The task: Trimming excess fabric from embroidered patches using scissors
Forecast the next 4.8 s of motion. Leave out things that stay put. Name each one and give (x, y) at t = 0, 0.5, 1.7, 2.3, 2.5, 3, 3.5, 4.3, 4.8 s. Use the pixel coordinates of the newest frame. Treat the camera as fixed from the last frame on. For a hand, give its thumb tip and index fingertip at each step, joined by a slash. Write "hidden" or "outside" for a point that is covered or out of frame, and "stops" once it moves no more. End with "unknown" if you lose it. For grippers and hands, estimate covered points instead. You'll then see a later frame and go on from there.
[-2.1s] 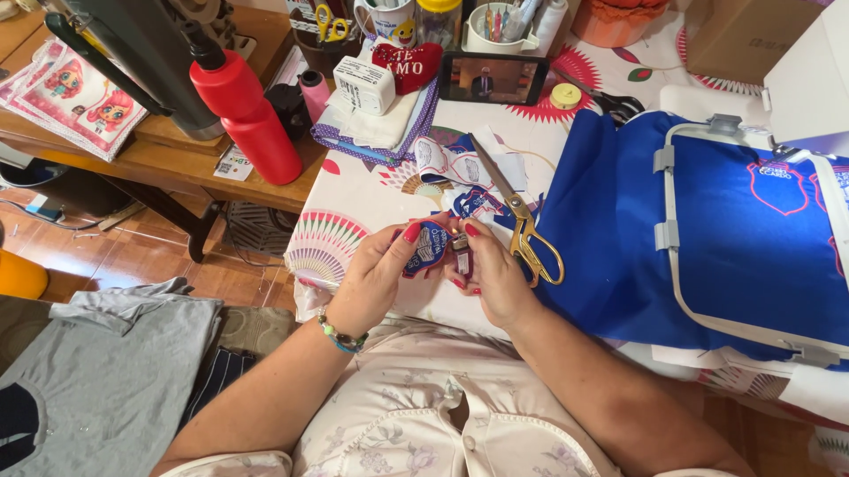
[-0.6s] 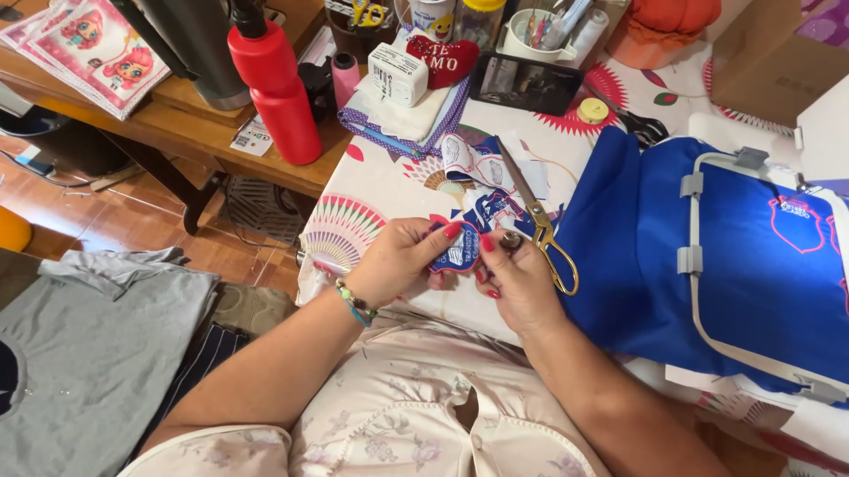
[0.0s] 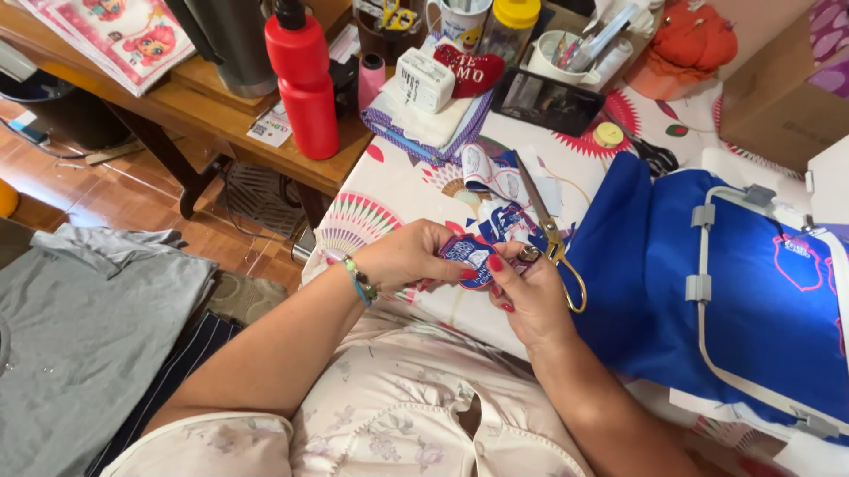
trimmed blue shield patch: (470, 260) (465, 265) hidden (464, 250) (453, 229) (459, 227) hidden hidden (403, 118)
purple lighter: (528, 254) (519, 253) (499, 282) (494, 304) (489, 310) (484, 315) (494, 302) (494, 278) (572, 198)
left hand: (476, 274)/(463, 277) (462, 238)/(454, 261) (492, 311)/(482, 232) (488, 291)/(480, 228) (481, 292)/(482, 240) (491, 315)/(490, 236) (446, 314)/(480, 253) (415, 146)/(425, 122) (486, 211)/(493, 182)
right hand: (490, 256)/(491, 258) (484, 255)/(484, 256) (483, 287)/(486, 257) (500, 308)/(492, 273) (493, 313)/(485, 277) (489, 317)/(476, 285) (488, 309)/(485, 279) (481, 301)/(477, 278) (564, 214)/(584, 174)

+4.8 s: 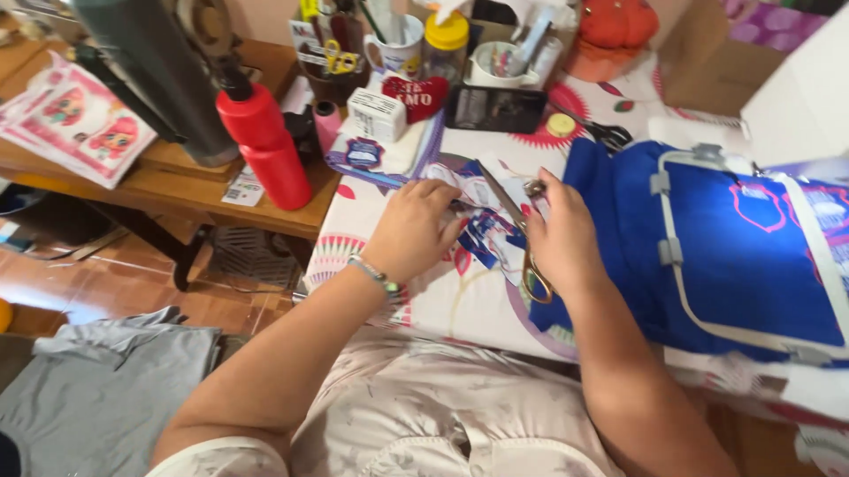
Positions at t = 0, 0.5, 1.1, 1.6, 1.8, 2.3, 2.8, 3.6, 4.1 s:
large gold-handled scissors: (521, 223) (526, 226) (533, 231) (534, 235) (531, 238) (544, 251) (522, 262) (488, 308) (507, 319)
blue patch with excess fabric: hidden (490, 235) (497, 235) (502, 237) (503, 235) (491, 224) (471, 238) stops
left hand: (460, 224)/(461, 195) (488, 253)/(506, 238) (491, 260)/(504, 247) (491, 259)/(510, 245) (492, 256)/(511, 248) (471, 218)/(475, 222) (520, 267)/(528, 262) (500, 334)/(505, 340) (517, 349)/(499, 364)
right hand: (533, 211)/(542, 170) (542, 263)/(541, 243) (556, 282)/(554, 244) (547, 283)/(544, 257) (538, 281)/(542, 258) (573, 325)/(556, 268) (558, 335)/(542, 280) (514, 385)/(502, 339) (506, 383)/(508, 400)

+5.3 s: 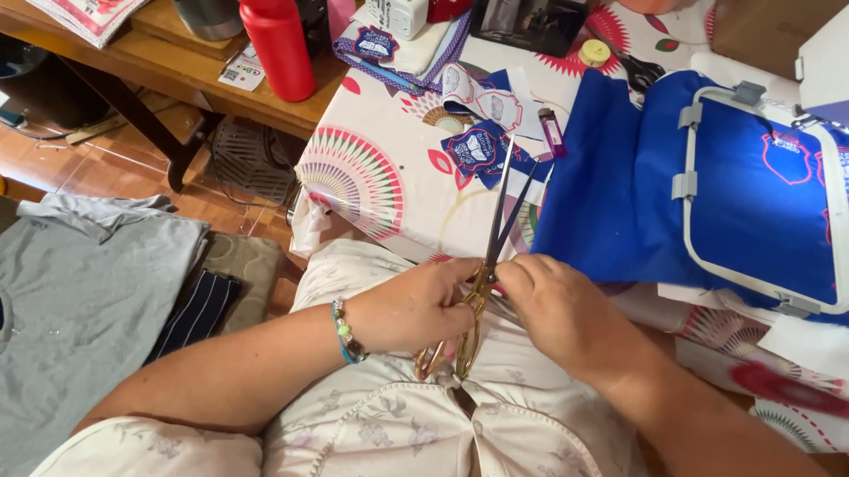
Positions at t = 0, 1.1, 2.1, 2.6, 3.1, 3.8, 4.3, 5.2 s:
large gold-handled scissors: (486, 276) (496, 285) (500, 290) (501, 290) (509, 295) (524, 291) (503, 238) (487, 212)
left hand: (467, 318)/(492, 283) (477, 334)/(490, 284) (485, 313)/(499, 309) (486, 339)/(510, 302) (485, 347)/(509, 294) (471, 344)/(521, 265) (473, 291)/(502, 212) (483, 263)/(495, 220)
right hand: (510, 291)/(506, 285) (507, 299)/(504, 312) (521, 296)/(530, 298) (518, 299)/(517, 304) (513, 310)/(509, 321) (530, 310)/(512, 310) (525, 288)/(519, 283) (469, 296)/(504, 227)

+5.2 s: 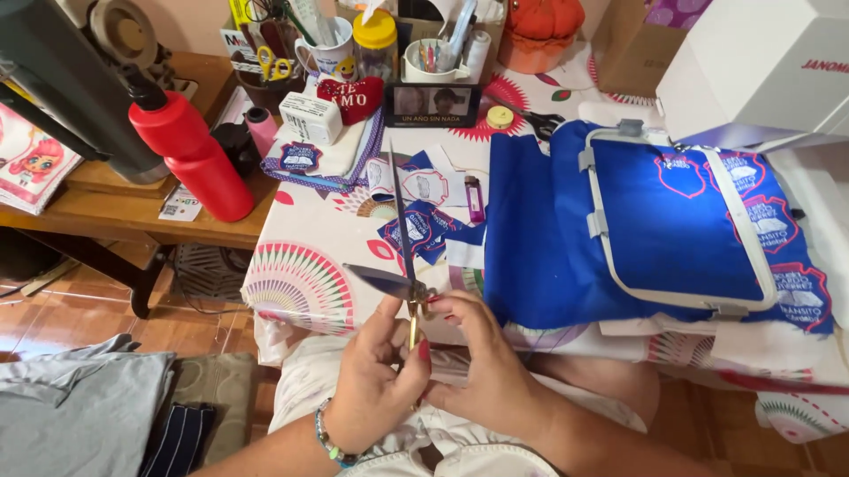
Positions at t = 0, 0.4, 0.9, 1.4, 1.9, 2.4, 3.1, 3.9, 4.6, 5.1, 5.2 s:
large gold-handled scissors: (415, 294) (432, 269) (480, 238) (508, 232) (509, 231) (508, 231) (441, 324) (425, 322) (419, 321) stops
blue patch with excess fabric: (409, 232) (409, 232) (409, 232) (409, 232) (412, 223) (414, 233) (347, 266) (353, 263) (371, 266) stops
left hand: (422, 345)/(424, 301) (452, 332)/(422, 255) (377, 241)/(382, 222) (372, 240)/(380, 231) (424, 232)/(399, 205) (411, 233)/(395, 232) (355, 270)/(352, 268) (359, 272)/(358, 251) (377, 277)/(385, 280) (385, 281)/(399, 285) (384, 279)/(399, 289)
right hand: (419, 379)/(433, 305) (425, 362)/(422, 275) (506, 304)/(459, 268) (507, 292)/(471, 261) (506, 282)/(475, 257) (522, 285)/(473, 259) (457, 394)/(436, 347) (439, 388)/(422, 349) (431, 379)/(416, 349) (436, 373)/(412, 352) (436, 373)/(412, 351)

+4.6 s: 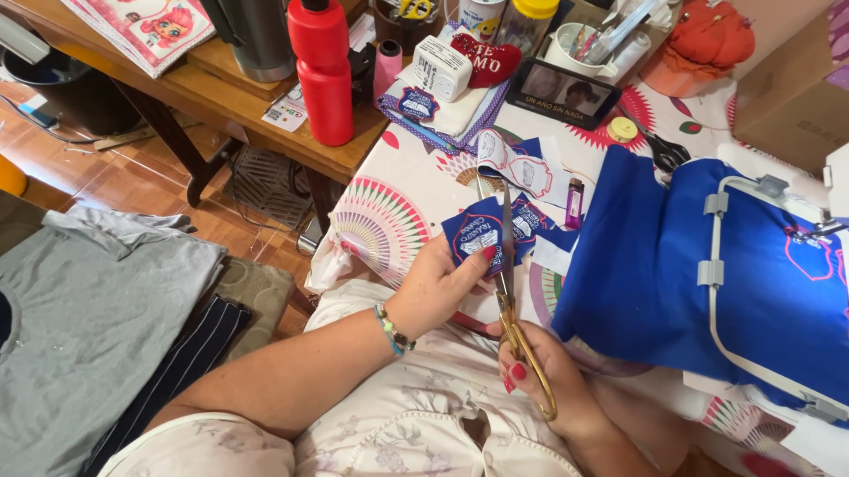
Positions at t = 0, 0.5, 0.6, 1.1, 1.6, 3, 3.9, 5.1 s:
large gold-handled scissors: (505, 305) (509, 301) (509, 302) (516, 301) (520, 301) (519, 302) (557, 280) (580, 265)
blue patch with excess fabric: (478, 236) (476, 241) (475, 241) (477, 246) (478, 245) (478, 246) (485, 253) (502, 285)
left hand: (488, 249)/(491, 254) (489, 255)/(496, 264) (488, 253)/(495, 267) (493, 257)/(501, 273) (498, 253)/(504, 270) (494, 255)/(504, 273) (501, 264)/(512, 258) (519, 299)/(510, 289)
right hand: (510, 365)/(488, 330) (524, 361)/(488, 331) (525, 362)/(488, 330) (525, 359)/(491, 327) (521, 358)/(500, 331) (521, 358)/(502, 336) (545, 332)/(528, 307) (542, 317)/(553, 289)

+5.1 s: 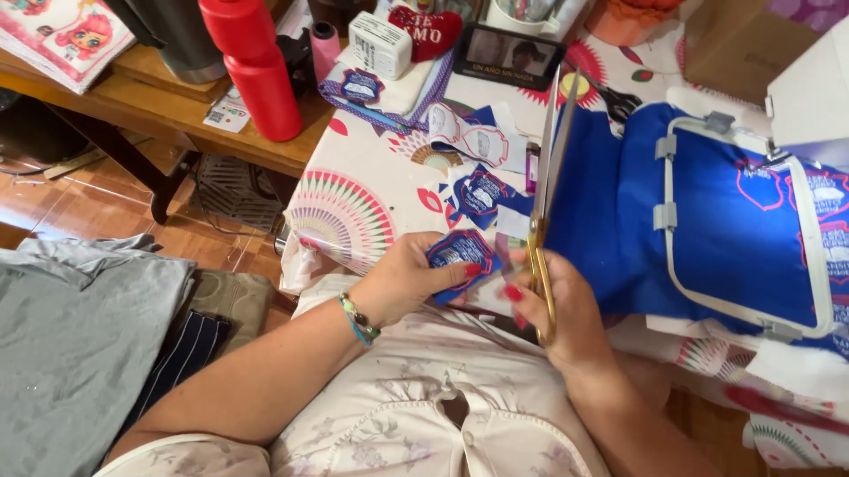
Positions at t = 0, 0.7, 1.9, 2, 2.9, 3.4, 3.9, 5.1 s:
large gold-handled scissors: (537, 231) (479, 279) (479, 277) (479, 276) (486, 278) (490, 286) (536, 231) (475, 278)
blue patch with excess fabric: (463, 261) (430, 226) (430, 226) (430, 225) (438, 232) (423, 229) (468, 278) (433, 216)
left hand: (481, 273)/(473, 264) (449, 229)/(448, 236) (450, 229)/(443, 236) (449, 228)/(442, 236) (460, 236)/(457, 244) (443, 244)/(439, 237) (481, 286)/(470, 235) (441, 232)/(448, 231)
right hand: (506, 288)/(515, 258) (474, 333)/(470, 311) (472, 333)/(473, 317) (473, 334)/(473, 318) (480, 333)/(479, 319) (496, 345)/(480, 313) (493, 284)/(507, 257) (481, 335)/(463, 308)

